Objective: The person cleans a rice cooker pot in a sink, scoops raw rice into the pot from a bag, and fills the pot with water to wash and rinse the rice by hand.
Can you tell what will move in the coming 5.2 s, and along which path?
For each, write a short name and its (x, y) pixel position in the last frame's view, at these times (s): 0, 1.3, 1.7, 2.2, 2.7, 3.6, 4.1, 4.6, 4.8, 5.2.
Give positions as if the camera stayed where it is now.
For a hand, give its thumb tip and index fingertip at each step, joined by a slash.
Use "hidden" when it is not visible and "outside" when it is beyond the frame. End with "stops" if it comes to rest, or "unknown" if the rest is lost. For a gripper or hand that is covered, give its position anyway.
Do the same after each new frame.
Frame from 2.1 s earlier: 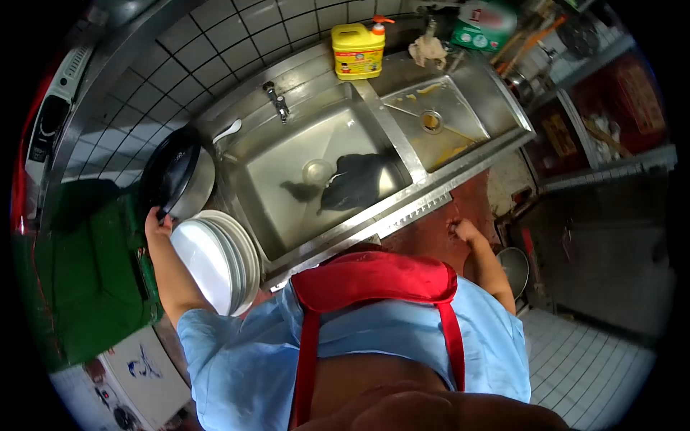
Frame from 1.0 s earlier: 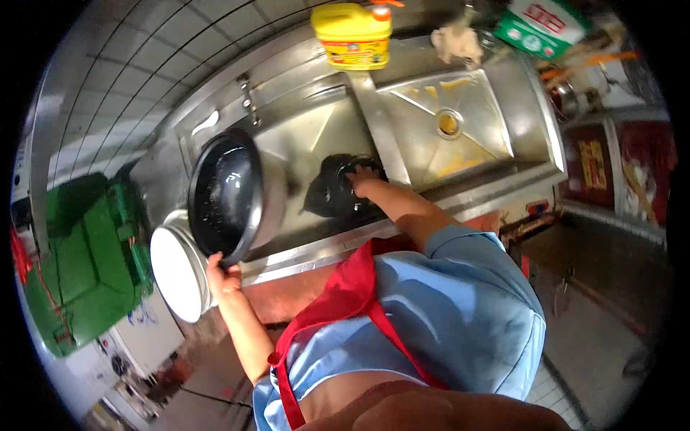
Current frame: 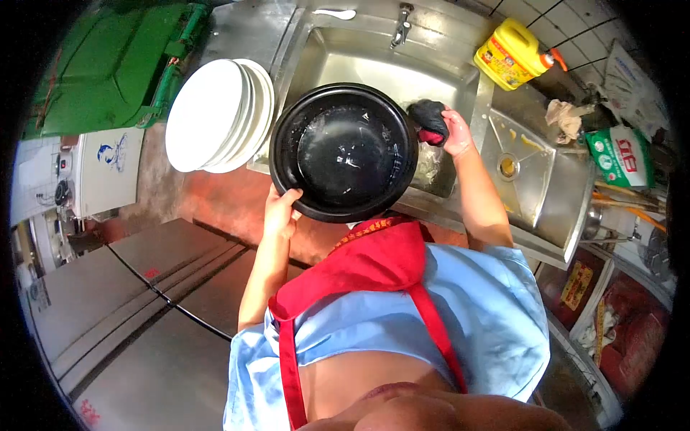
black rice cooker inner pot: (344, 153) (336, 164) (336, 167) (335, 168) (336, 168) (341, 168) stops
black and pink dishcloth: (429, 121) (330, 147) (316, 145) (308, 149) (312, 173) (326, 130) (383, 142) (354, 187) (372, 177) (332, 121)
right hand: (442, 113)/(428, 102) (323, 110)/(322, 108) (313, 125)/(315, 122) (299, 164)/(291, 153) (306, 194)/(303, 199) (345, 138)/(340, 130) (392, 174)/(399, 164) (368, 209)/(381, 204) (395, 176)/(400, 168) (349, 133)/(338, 124)

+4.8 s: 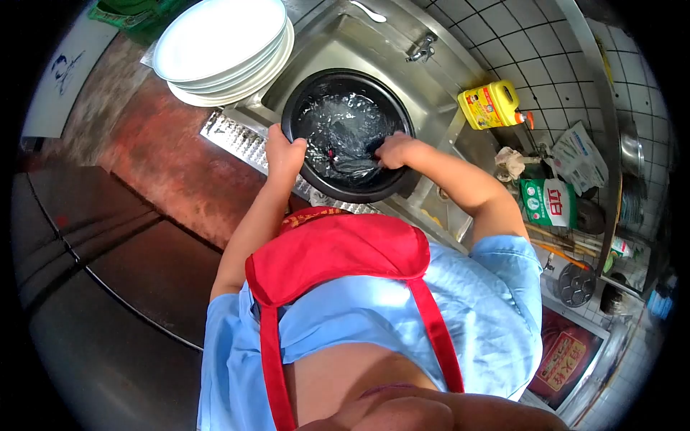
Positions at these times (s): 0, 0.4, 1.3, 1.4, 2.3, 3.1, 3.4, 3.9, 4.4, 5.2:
black and pink dishcloth: (356, 159) (337, 97) (359, 106) (361, 118) (360, 161) (355, 162) (315, 160) (342, 115) (327, 177) (312, 161)
right hand: (380, 164)/(382, 159) (351, 113)/(342, 101) (361, 127)/(360, 119) (364, 131)/(366, 127) (370, 177)/(373, 173) (369, 180)/(373, 175) (329, 186)/(321, 184) (349, 130)/(349, 115) (335, 191)/(330, 178) (317, 176)/(304, 168)

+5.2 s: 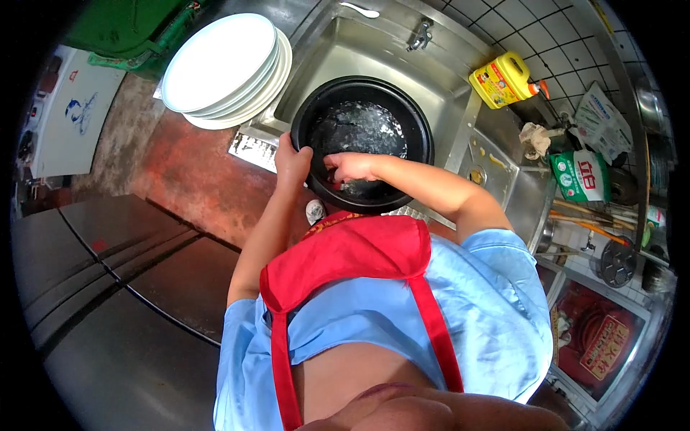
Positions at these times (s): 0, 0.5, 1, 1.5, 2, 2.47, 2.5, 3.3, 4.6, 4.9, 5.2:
black rice cooker inner pot: (362, 143) (362, 144) (360, 147) (359, 148) (359, 148) (359, 147) (358, 147) (359, 148) (418, 175) (461, 185) (494, 186)
black and pink dishcloth: (328, 165) (321, 158) (317, 159) (315, 136) (316, 137) (313, 140) (317, 150) (369, 125) (382, 190) (403, 185) (431, 187)
left hand: (306, 148)/(296, 135) (303, 150)/(295, 134) (301, 155)/(293, 138) (299, 155)/(292, 139) (301, 152)/(294, 139) (300, 155)/(294, 141) (300, 155)/(294, 142) (301, 148)/(294, 133) (372, 168)/(375, 150) (440, 173)/(442, 161) (493, 167)/(496, 156)
right hand: (334, 178)/(321, 172) (331, 175)/(316, 167) (321, 167)/(306, 156) (313, 150)/(304, 136) (313, 154)/(314, 145) (310, 156)/(305, 143) (310, 167)/(303, 152) (373, 143)/(368, 132) (431, 215)/(433, 212) (454, 219)/(453, 210) (471, 206)/(468, 195)

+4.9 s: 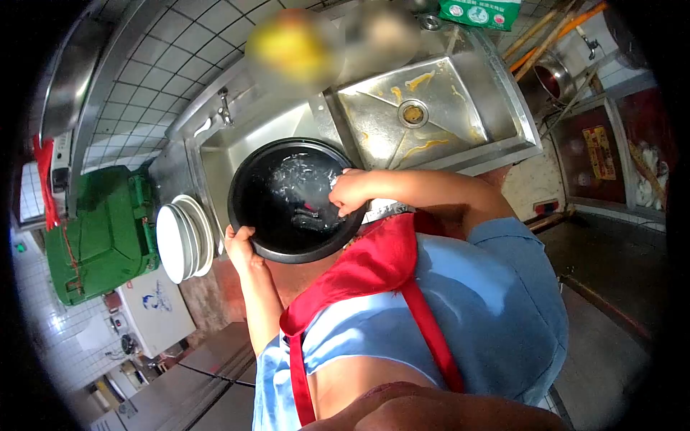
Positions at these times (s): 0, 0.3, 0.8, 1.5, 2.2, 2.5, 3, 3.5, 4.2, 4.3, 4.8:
black rice cooker inner pot: (298, 200) (316, 170) (343, 119) (369, 37) (314, 57) (238, 140) (212, 312) (215, 358) (171, 344) (169, 342) (145, 330)
black and pink dishcloth: (314, 213) (341, 190) (380, 124) (411, 118) (418, 113) (381, 103) (288, 178) (299, 168) hidden hidden hidden
left hand: (251, 228)/(243, 222) (265, 184)/(257, 175) (306, 115)/(297, 96) (334, 88)/(337, 58) (279, 129)/(264, 91) (206, 203)/(193, 195) (218, 352)/(212, 354) (228, 383)/(226, 387) (179, 364)/(177, 366) (176, 361)/(174, 363) (151, 344)/(149, 345)
right hand: (344, 216)/(343, 205) (361, 183)/(348, 178) (410, 102)/(399, 104) (423, 103)/(423, 101) (421, 97)/(419, 95) (382, 92)/(376, 91) (289, 159)/(281, 148) (288, 125)/(289, 124) (139, 298)/(141, 296) (141, 301)/(142, 299) (138, 312)/(140, 309)

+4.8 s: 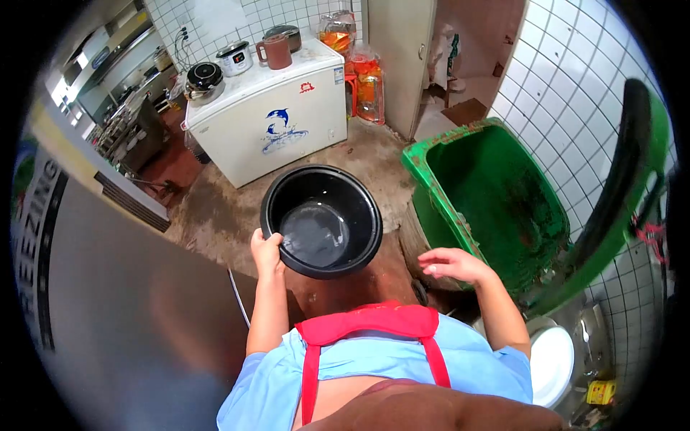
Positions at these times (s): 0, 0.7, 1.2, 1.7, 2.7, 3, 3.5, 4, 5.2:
black rice cooker inner pot: (321, 221) (306, 91) (325, 57) (324, 39) (323, 35) (321, 39) (320, 42) (321, 42) (323, 35)
shallow metal scooping bowl: hidden hidden hidden hidden (338, 35) (335, 41) (328, 44) (335, 51) (333, 31)
left hand: (281, 237)/(275, 230) (276, 101)/(274, 97) (302, 59)/(303, 57) (303, 42)/(301, 41) (316, 34)/(311, 35) stops
right hand: (432, 268)/(424, 258) (345, 93)/(346, 97) (354, 59)/(354, 64) (390, 53)/(394, 52) (338, 31)/(338, 31) (335, 36)/(335, 38) (331, 41)/(329, 42) (338, 50)/(339, 51) (339, 36)/(339, 36)

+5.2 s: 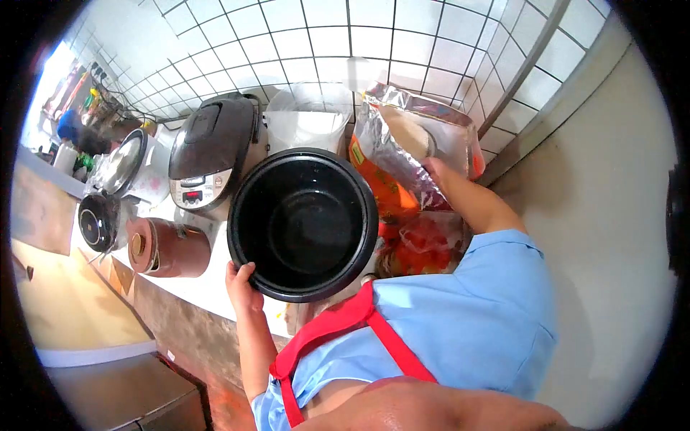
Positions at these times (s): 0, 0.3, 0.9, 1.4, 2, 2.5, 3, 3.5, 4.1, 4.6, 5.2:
black rice cooker inner pot: (303, 224) (304, 226) (318, 224) (344, 233) (359, 234) (329, 234) (301, 230) stops
shallow metal scooping bowl: (410, 136) (416, 142) (427, 145) (429, 147) (404, 174) (337, 204) (428, 125) hidden hidden (415, 143) (425, 147)
left hand: (250, 266)/(246, 257) (252, 262)/(262, 257) (267, 268)/(274, 261) (298, 263)/(303, 257) (315, 258)/(318, 255) (282, 266)/(289, 256) (270, 276)/(273, 266) (268, 279)/(269, 263) (268, 280)/(269, 263) (268, 277)/(273, 272) (268, 275)/(273, 269)
right hand: (413, 163)/(413, 164) (424, 164)/(422, 164) (439, 165)/(438, 163) (446, 169)/(441, 167) (437, 192)/(431, 183) (388, 204)/(367, 177) (462, 131)/(461, 112) (390, 147)/(392, 147) (401, 178)/(401, 181) (436, 161)/(436, 163) (453, 170)/(450, 167)

